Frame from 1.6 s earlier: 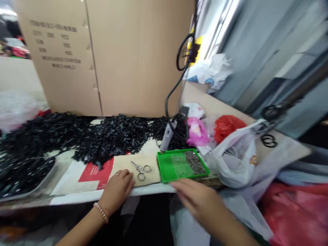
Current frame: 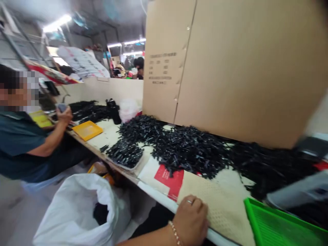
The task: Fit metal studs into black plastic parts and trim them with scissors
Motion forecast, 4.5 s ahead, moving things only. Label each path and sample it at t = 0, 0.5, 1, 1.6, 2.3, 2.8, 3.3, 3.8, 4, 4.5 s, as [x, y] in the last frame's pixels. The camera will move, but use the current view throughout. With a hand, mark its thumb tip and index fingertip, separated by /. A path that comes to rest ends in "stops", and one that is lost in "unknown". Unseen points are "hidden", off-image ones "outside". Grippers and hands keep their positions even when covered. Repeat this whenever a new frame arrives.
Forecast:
bunch of black plastic parts: hidden hidden [154, 138] [152, 133] [159, 135] [161, 137] [159, 140] [153, 141] stops
left hand: [210, 223]/[211, 212] [146, 142]/[146, 140] [148, 148]/[150, 145] [146, 135]/[148, 136] [155, 136]/[158, 134] [159, 137]/[162, 136] [155, 141]/[157, 140] [150, 140]/[154, 140] [150, 140]/[152, 140] [149, 139]/[149, 140]

